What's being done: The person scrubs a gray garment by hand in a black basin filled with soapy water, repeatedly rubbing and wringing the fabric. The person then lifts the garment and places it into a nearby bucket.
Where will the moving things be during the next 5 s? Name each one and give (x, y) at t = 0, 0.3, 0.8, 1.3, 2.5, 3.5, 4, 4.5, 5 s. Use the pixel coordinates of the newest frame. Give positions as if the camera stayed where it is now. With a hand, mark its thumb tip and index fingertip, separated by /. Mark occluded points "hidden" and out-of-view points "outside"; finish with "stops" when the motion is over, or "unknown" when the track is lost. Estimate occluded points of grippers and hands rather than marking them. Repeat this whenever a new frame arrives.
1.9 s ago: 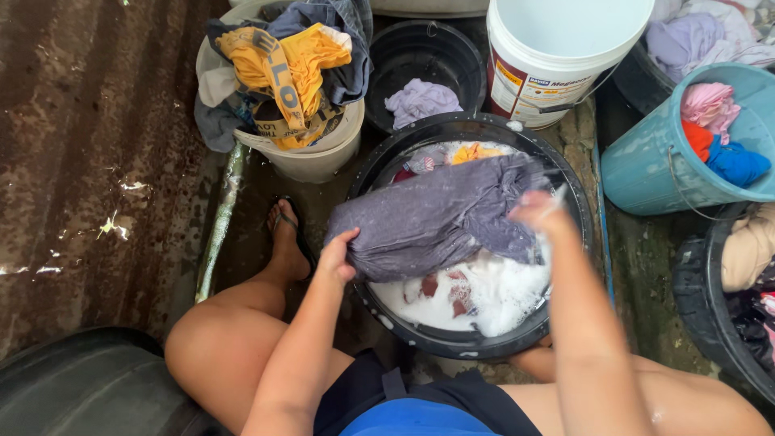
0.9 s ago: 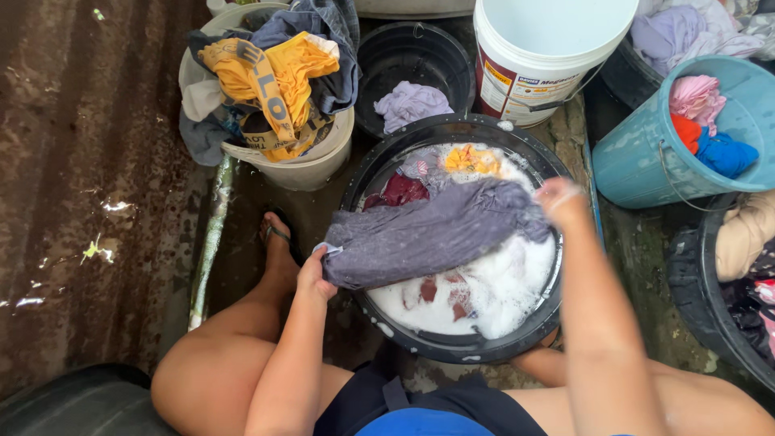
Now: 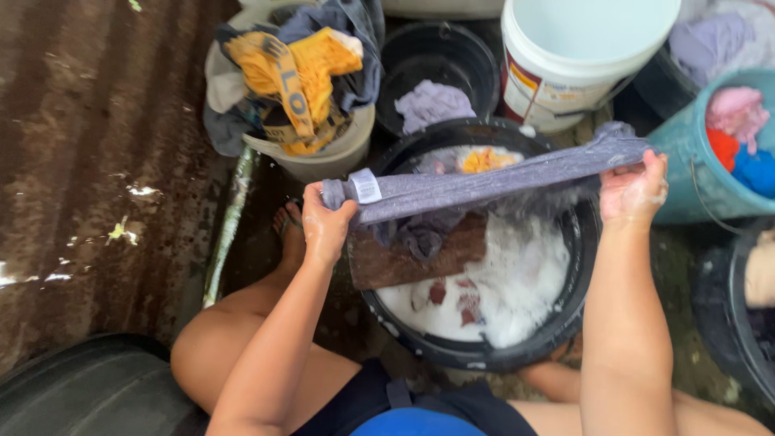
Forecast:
gray-purple garment: (466, 194) (462, 220) (451, 224) (450, 223) (453, 216) (443, 228) (442, 233) (433, 228) (426, 229)
white soap bar in mesh scrubber: hidden hidden (535, 253) (437, 243) (535, 242) (543, 207) (498, 255) (443, 259) (497, 225)
left hand: (355, 203)/(336, 189) (355, 254)/(355, 251) (360, 230)/(361, 233) (343, 243)/(350, 244) (376, 225)/(396, 249) (377, 205)/(393, 213) (393, 239)/(397, 233) (383, 233)/(368, 238) (379, 230)/(366, 236)
right hand: (653, 157)/(635, 156) (536, 240)/(552, 246) (526, 258)/(544, 261) (435, 248)/(451, 232) (530, 251)/(547, 243) (551, 201)/(544, 206) (498, 249)/(507, 243) (442, 261)/(451, 249) (502, 223)/(501, 219)

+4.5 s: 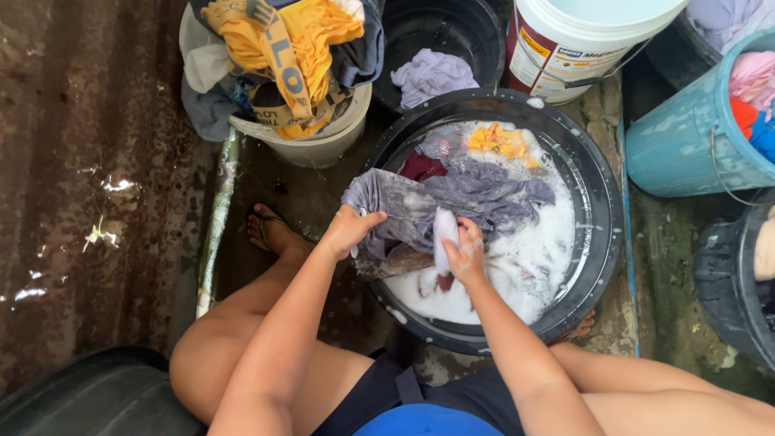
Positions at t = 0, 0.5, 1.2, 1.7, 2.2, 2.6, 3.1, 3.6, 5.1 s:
gray-purple garment: (436, 208) (431, 210) (434, 209) (454, 153) (432, 208) (435, 210) (435, 204) (438, 215) (425, 208)
white soap bar in mesh scrubber: (446, 239) (504, 202) (502, 211) (639, 110) (484, 214) (496, 208) (494, 214) hidden (473, 221)
left hand: (383, 216)/(367, 220) (380, 213)/(365, 220) (388, 239)/(372, 236) (354, 155)/(348, 135) (383, 241)/(370, 246) (374, 237)/(361, 249) (384, 240)/(365, 242) (403, 249)/(390, 251) (365, 244)/(361, 249)
right hand: (445, 242)/(454, 228) (509, 201)/(508, 196) (504, 204)/(504, 206) (626, 119)/(656, 99) (482, 212)/(493, 205) (490, 212)/(502, 203) (495, 214)/(509, 204) (535, 245)/(549, 252) (467, 231)/(477, 222)

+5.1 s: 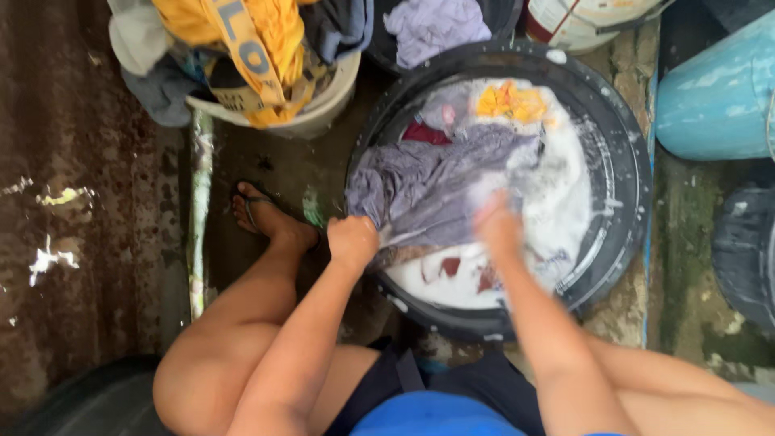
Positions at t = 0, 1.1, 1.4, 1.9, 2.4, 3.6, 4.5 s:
gray-purple garment: (436, 188) (434, 190) (438, 182) (443, 185) (442, 189) (442, 192) (433, 205)
white soap bar in mesh scrubber: (487, 197) (475, 206) (471, 209) (426, 222) (409, 237) (498, 200) (451, 300)
left hand: (370, 230)/(365, 235) (477, 217)/(468, 212) (417, 231)/(404, 229) (398, 238)/(394, 239) (395, 238)/(393, 239) (392, 243)/(388, 245) (435, 281)/(439, 279)
right hand: (481, 208)/(492, 198) (558, 231)/(582, 228) (473, 217)/(493, 203) (445, 218)/(439, 216) (409, 256)/(428, 235) (496, 214)/(510, 202) (466, 318)/(457, 284)

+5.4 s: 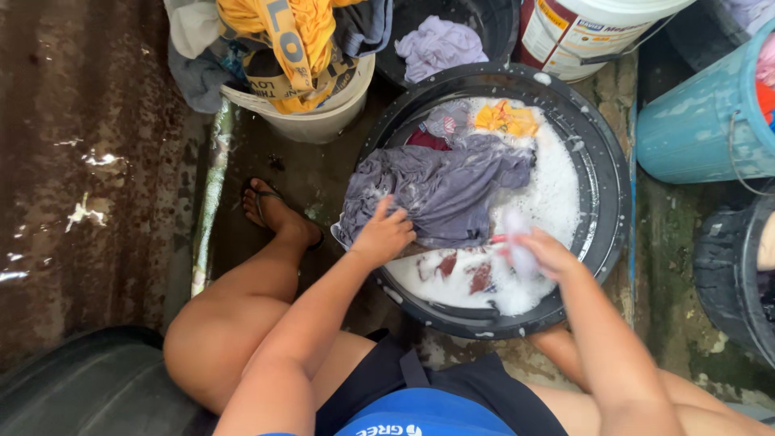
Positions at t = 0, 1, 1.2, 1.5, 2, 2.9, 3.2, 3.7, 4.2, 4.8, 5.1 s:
gray-purple garment: (430, 191) (430, 190) (435, 186) (431, 190) (435, 196) (446, 204) (442, 199) (449, 203) (446, 208) (431, 208) (440, 193)
white soap bar in mesh scrubber: (518, 240) (481, 177) (416, 226) (474, 201) (532, 214) (492, 231) (461, 215) (482, 236) (492, 229) (502, 201) (522, 204)
left hand: (404, 239)/(411, 235) (400, 238)/(393, 239) (404, 239)/(403, 224) (410, 234)/(404, 224) (417, 224)/(416, 222) (436, 215)/(427, 220) (458, 227)/(449, 228) (466, 236)/(459, 229) (480, 249)/(473, 243) (473, 266)/(475, 239) (434, 190)/(428, 197)
right hand: (512, 234)/(505, 229) (477, 179)/(488, 169) (414, 238)/(426, 217) (459, 216)/(478, 203) (514, 219)/(543, 215) (467, 233)/(478, 228) (443, 225)/(450, 215) (460, 228)/(478, 223) (469, 223)/(489, 223) (472, 223)/(489, 197) (495, 202)/(499, 193)

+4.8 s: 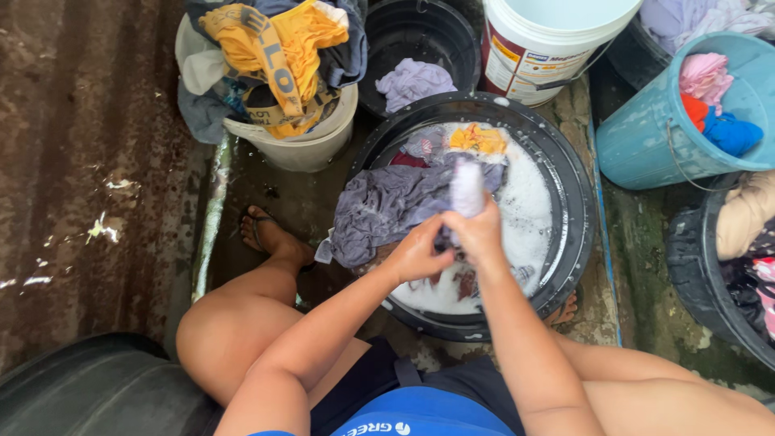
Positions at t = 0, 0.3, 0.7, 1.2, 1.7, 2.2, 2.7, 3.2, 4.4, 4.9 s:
gray-purple garment: (406, 203) (415, 193) (418, 189) (419, 154) (382, 165) (489, 113) (436, 181) (437, 178) (432, 189) (432, 186)
white soap bar in mesh scrubber: (467, 191) (491, 198) (470, 193) (578, 159) (462, 186) (666, 79) (423, 209) (399, 219) hidden (494, 215)
left hand: (448, 254)/(448, 230) (409, 188)/(405, 198) (435, 209)/(429, 180) (377, 184)/(374, 141) (379, 146)/(370, 124) (381, 136)/(387, 132) (387, 215)/(379, 222) (360, 206)/(354, 221) (379, 217)/(380, 221) (389, 213)/(389, 213)
right hand: (443, 213)/(456, 189) (466, 198)/(469, 190) (461, 205)/(453, 203) (553, 149)/(553, 130) (462, 196)/(442, 181) (645, 91)/(648, 55) (426, 227)/(446, 211) (418, 211)/(425, 208) (513, 232)/(536, 233) (492, 229)/(501, 225)

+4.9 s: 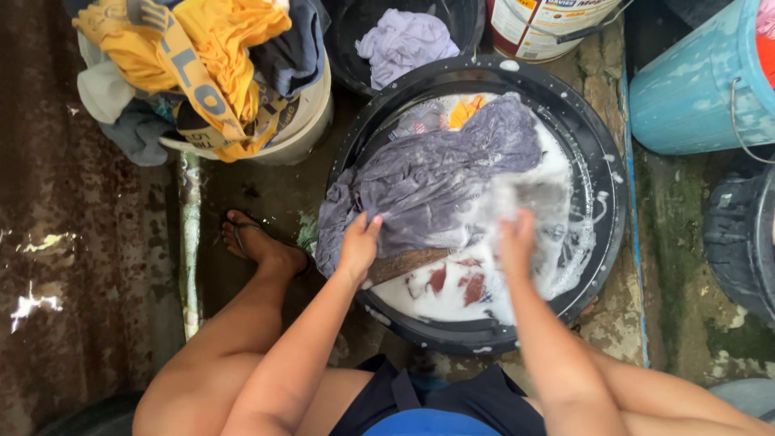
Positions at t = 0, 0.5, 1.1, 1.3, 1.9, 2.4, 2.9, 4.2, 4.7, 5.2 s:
gray-purple garment: (430, 182) (425, 194) (411, 187) (412, 189) (411, 188) (412, 193) (412, 200) (403, 217) (565, 163) (732, 74)
white soap bar in mesh scrubber: (505, 206) (491, 171) (432, 202) (422, 222) (433, 180) (456, 208) (465, 217) (506, 226) outside outside
left hand: (380, 220)/(381, 216) (387, 246)/(374, 238) (377, 246)/(368, 231) (378, 248)/(373, 239) (382, 256)/(375, 250) (384, 259)/(378, 251) (393, 245)/(396, 233) (433, 258)/(433, 256) (466, 72)/(473, 43) (396, 11)/outside
right hand: (503, 223)/(513, 216) (478, 174)/(499, 156) (431, 214)/(435, 208) (424, 234)/(430, 222) (436, 199)/(443, 184) (453, 223)/(461, 208) (467, 207)/(459, 205) (520, 225)/(509, 206) outside outside

